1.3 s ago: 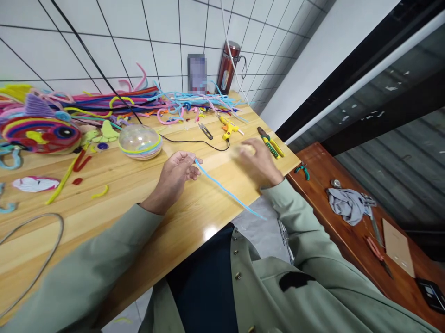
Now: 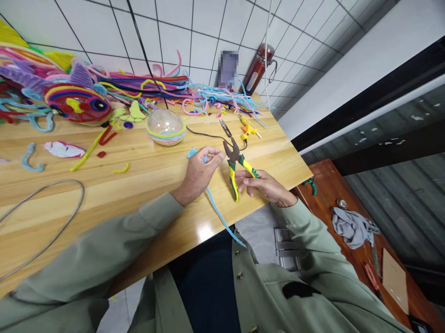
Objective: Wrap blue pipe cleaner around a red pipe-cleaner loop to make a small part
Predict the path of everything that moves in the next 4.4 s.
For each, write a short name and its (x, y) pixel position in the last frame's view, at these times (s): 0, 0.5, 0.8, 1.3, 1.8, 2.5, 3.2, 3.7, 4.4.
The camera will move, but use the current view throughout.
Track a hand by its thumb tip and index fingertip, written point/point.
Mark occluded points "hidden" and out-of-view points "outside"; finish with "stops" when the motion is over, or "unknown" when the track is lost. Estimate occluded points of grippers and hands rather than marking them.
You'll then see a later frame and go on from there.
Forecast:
long light-blue pipe cleaner: (219, 215) (220, 213) (229, 199) (272, 167) (283, 122) (272, 120) (244, 130) (242, 130) (227, 117)
yellow-green handled pliers: (238, 166) (274, 149) (287, 148) (283, 151) stops
left hand: (224, 154)/(220, 158) (210, 151)/(215, 156) (211, 151)/(216, 156) (214, 131)/(215, 144) (216, 184)/(215, 182) (213, 142)/(223, 132) (195, 161)/(190, 154) (196, 164)/(195, 156) (220, 168)/(212, 175)
right hand: (240, 183)/(233, 179) (269, 155)/(268, 157) (280, 151)/(283, 150) (220, 185)/(222, 155) (261, 128)/(251, 130) (250, 131)/(240, 138) (234, 140)/(229, 149) (232, 145)/(228, 150) (217, 147)/(219, 156)

